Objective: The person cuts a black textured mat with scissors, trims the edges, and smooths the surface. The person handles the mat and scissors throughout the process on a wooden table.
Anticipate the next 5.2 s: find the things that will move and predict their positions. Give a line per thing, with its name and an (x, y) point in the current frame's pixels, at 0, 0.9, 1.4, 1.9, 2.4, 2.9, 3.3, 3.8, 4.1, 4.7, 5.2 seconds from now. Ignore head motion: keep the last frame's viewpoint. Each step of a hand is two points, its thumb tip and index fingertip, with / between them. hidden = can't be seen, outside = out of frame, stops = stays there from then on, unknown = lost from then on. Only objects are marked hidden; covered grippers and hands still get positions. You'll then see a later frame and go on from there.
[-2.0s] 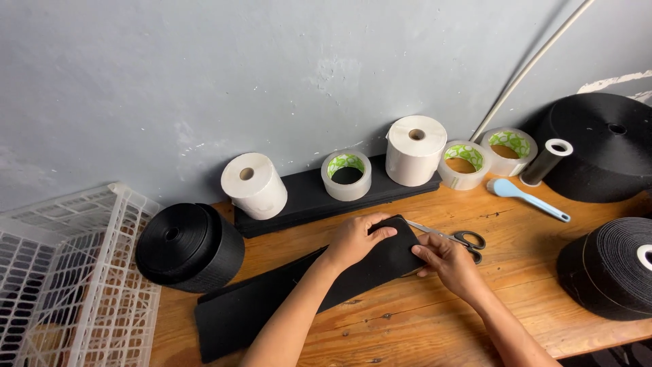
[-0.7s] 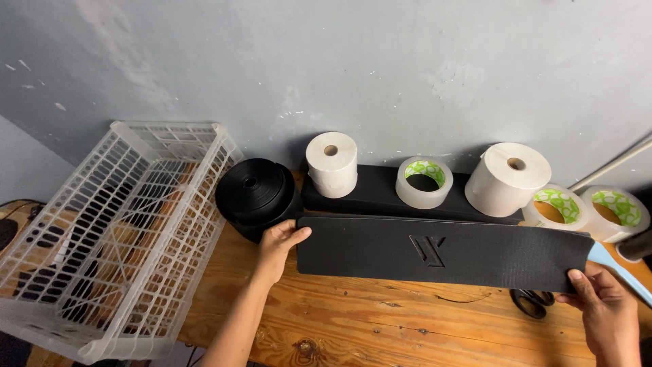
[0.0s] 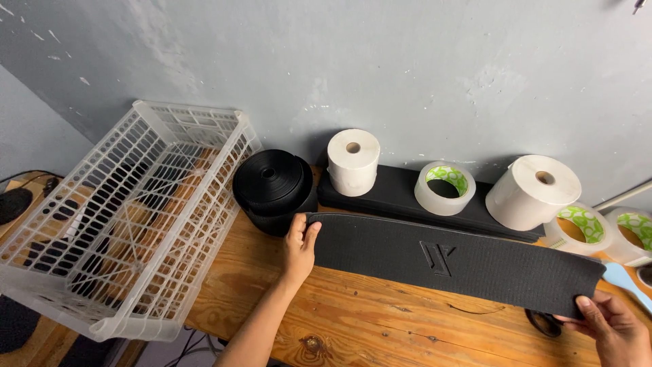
black textured mat strips with logo: (439, 259) (432, 262) (428, 281) (423, 268) (392, 252) (405, 241) (432, 220) (436, 241) (429, 246) stops
left hand: (316, 224)/(315, 224) (309, 223)/(308, 218) (302, 215)/(305, 209) (298, 198)/(303, 194) (267, 229)/(266, 222) (285, 223)/(276, 234) (310, 205)/(301, 214) (317, 209)/(311, 218) (315, 206)/(313, 211) (313, 206)/(311, 206) (312, 205)/(309, 211)
right hand: (582, 301)/(577, 294) (570, 303)/(578, 309) (560, 325)/(561, 302) (567, 313)/(553, 311) (531, 267)/(555, 280) (536, 268)/(555, 281) (561, 267)/(579, 284) (579, 277)/(596, 287) (570, 285)/(593, 298) (564, 285)/(584, 296) (565, 283)/(581, 297)

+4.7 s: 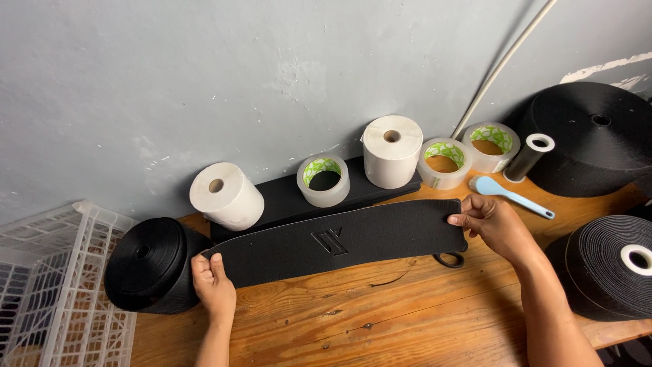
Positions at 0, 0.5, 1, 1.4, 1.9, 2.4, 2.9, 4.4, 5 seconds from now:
black textured mat strips with logo: (330, 243) (330, 242) (344, 240) (359, 241) (361, 243) (364, 260) (394, 293) (315, 277) (299, 300)
left hand: (214, 256)/(213, 256) (213, 256)/(213, 263) (226, 257)/(224, 261) (243, 255)/(240, 263) (241, 257)/(238, 265) (239, 256)/(239, 255) (275, 249)/(280, 243) (287, 264)/(293, 249) (366, 237)/(360, 222)
right hand: (450, 219)/(465, 222) (451, 217)/(465, 223) (466, 215)/(484, 219) (480, 213)/(496, 215) (478, 215)/(492, 215) (463, 215)/(476, 191) (317, 252)/(322, 245) (398, 245)/(398, 267) (377, 271)/(401, 294)

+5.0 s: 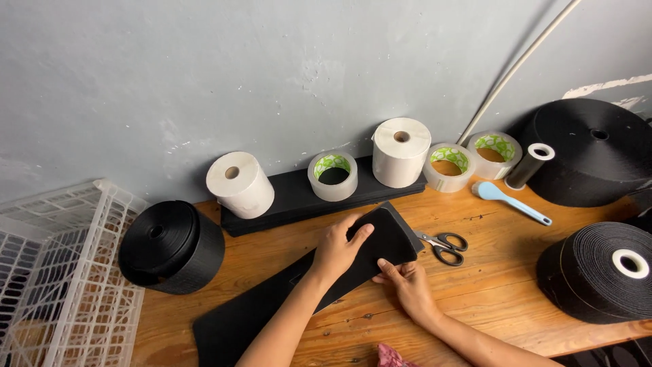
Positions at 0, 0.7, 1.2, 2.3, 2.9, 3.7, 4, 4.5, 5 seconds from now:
black textured mat strips with logo: (303, 283) (290, 281) (289, 281) (288, 282) (288, 282) (289, 282) (289, 281) (285, 283) (278, 283)
right hand: (378, 262)/(399, 284) (397, 246)/(394, 250) (400, 250)/(398, 259) (409, 246)/(395, 250) (402, 253)/(396, 260) (403, 255)/(401, 264) (402, 254)/(401, 264) (399, 255)/(395, 264) (395, 255)/(392, 261)

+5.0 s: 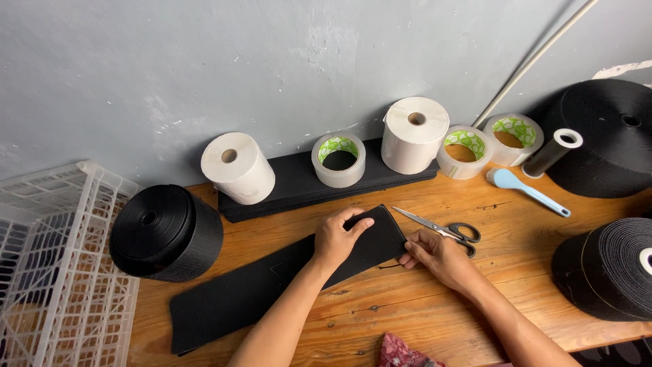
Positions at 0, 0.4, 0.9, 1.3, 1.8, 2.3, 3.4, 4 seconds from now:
black textured mat strips with logo: (281, 274) (272, 274) (266, 276) (266, 277) (266, 279) (265, 280) (269, 285) (269, 289)
left hand: (370, 218)/(364, 210) (358, 215)/(351, 209) (350, 217)/(344, 213) (348, 217)/(343, 213) (347, 216)/(342, 212) (351, 219)/(343, 210) (350, 215)/(342, 213) (351, 217)/(340, 217)
right hand: (404, 247)/(401, 252) (388, 240)/(392, 239) (382, 237)/(383, 240) (382, 237)/(382, 239) (384, 238)/(381, 239) (386, 239)/(383, 239) (383, 238)/(386, 249) (384, 234)/(385, 247)

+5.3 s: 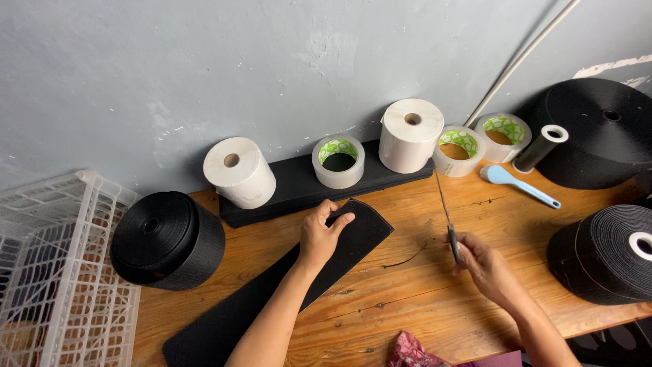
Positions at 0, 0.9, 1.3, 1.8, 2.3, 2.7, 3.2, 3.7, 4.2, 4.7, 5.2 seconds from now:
black-handled scissors: (449, 224) (390, 257) (393, 255) (392, 254) (394, 253) (396, 254) (398, 256) (406, 267) (412, 271) (416, 276) (420, 280)
left hand: (351, 214)/(339, 218) (351, 214)/(339, 215) (352, 214)/(339, 217) (351, 214)/(339, 217) (351, 214)/(339, 215) (351, 214)/(338, 218) (350, 213)/(340, 215) (357, 217)/(346, 220) (361, 223)/(350, 222) (364, 228)/(355, 226) (368, 233)/(368, 228)
right hand: (456, 247)/(443, 242) (395, 286)/(381, 297) (397, 281)/(382, 293) (389, 279)/(383, 291) (390, 280)/(389, 293) (389, 282)/(393, 289) (392, 282)/(398, 289) (401, 293)/(416, 299) (410, 305)/(429, 306) (417, 311)/(435, 314) (425, 316)/(439, 318)

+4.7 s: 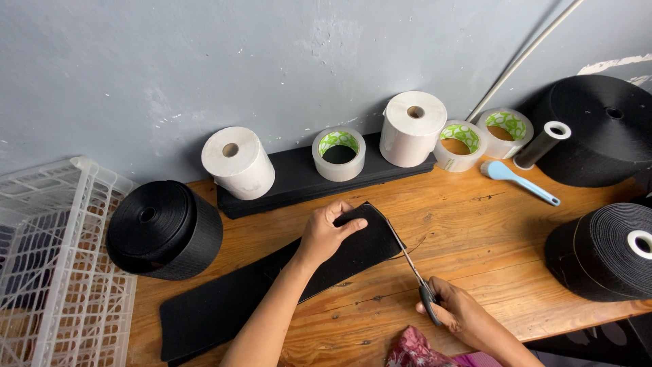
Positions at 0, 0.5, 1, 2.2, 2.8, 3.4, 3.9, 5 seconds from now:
left hand: (365, 222)/(356, 220) (370, 227)/(369, 222) (369, 228)/(368, 226) (370, 231)/(371, 226) (371, 232)/(370, 228) (374, 234)/(372, 232) (372, 236)/(372, 231) (377, 240)/(373, 237)
right hand: (416, 306)/(433, 308) (423, 311)/(438, 313) (419, 308)/(440, 308) (421, 313)/(436, 313) (414, 305)/(436, 305) (413, 304)/(428, 306) (417, 303)/(423, 306) (411, 299)/(421, 301)

